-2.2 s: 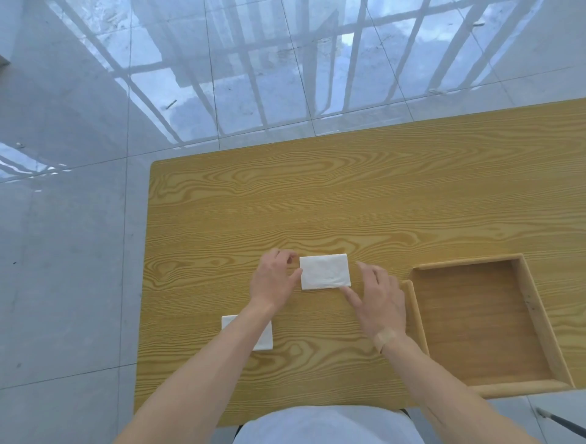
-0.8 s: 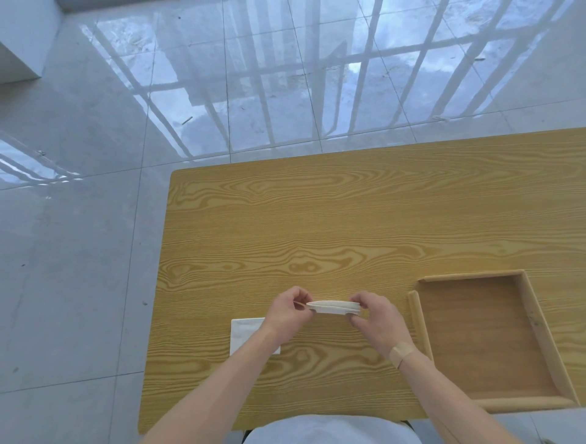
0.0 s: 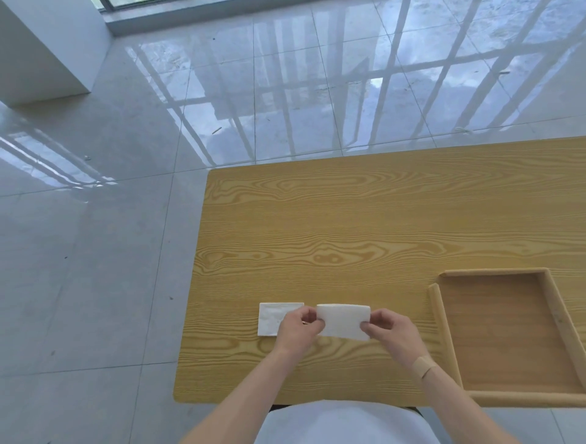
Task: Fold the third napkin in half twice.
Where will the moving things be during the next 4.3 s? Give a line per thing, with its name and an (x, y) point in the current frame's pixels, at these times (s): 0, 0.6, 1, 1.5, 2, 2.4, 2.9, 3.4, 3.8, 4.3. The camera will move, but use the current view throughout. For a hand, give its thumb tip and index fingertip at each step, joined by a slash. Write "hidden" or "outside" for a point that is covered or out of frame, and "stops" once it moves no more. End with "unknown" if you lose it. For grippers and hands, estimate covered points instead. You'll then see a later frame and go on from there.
folded white napkin: (343, 321) (293, 332) (280, 323) (279, 321) stops
left hand: (322, 321)/(324, 320) (272, 333)/(269, 333) (258, 323)/(257, 323) (259, 320)/(257, 319) (259, 320)/(255, 321) (260, 320)/(255, 321) (260, 318)/(255, 320) (267, 313)/(264, 298) (266, 312)/(264, 301) (262, 316)/(262, 310)
right hand: (361, 325)/(363, 325) (310, 335)/(314, 337) (300, 325)/(301, 326) (299, 322)/(302, 324) (300, 320)/(302, 323) (299, 320)/(303, 323) (299, 321)/(305, 322) (297, 319)/(300, 299) (297, 317)/(296, 304) (295, 322)/(295, 316)

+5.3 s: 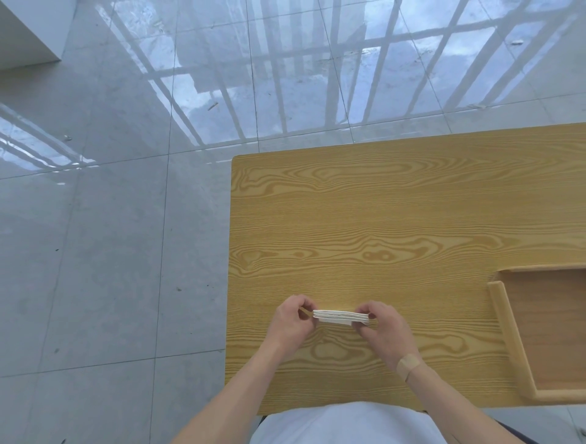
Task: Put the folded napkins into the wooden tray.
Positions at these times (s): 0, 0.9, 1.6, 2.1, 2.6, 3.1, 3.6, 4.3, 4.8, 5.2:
folded white napkin: (341, 318) (432, 372) outside outside outside (585, 344) (575, 341) (567, 339) (566, 339) (572, 350)
left hand: (318, 320)/(316, 314) (403, 361)/(403, 357) outside outside (579, 358)/(571, 355) (561, 341)/(565, 339) (557, 340)/(556, 339) (560, 365)/(536, 312) (548, 361)/(533, 319) (550, 371)/(537, 331)
right hand: (354, 326)/(354, 318) (457, 385)/(460, 380) outside outside outside outside outside outside/(579, 306) outside/(575, 315) outside/(585, 334)

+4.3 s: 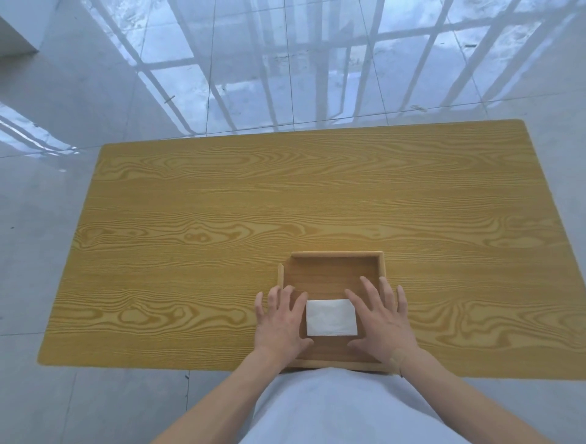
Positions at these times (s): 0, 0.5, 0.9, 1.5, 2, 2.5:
folded white napkin: (331, 318) (331, 317) (332, 328) stops
left hand: (311, 339)/(304, 292) (307, 335)/(304, 298) (306, 344)/(306, 308) (307, 351)/(306, 311) stops
right hand: (349, 345)/(348, 289) (353, 340)/(349, 298) (354, 352)/(352, 314) (351, 360)/(351, 314) (353, 355)/(352, 314) (351, 352)/(350, 311)

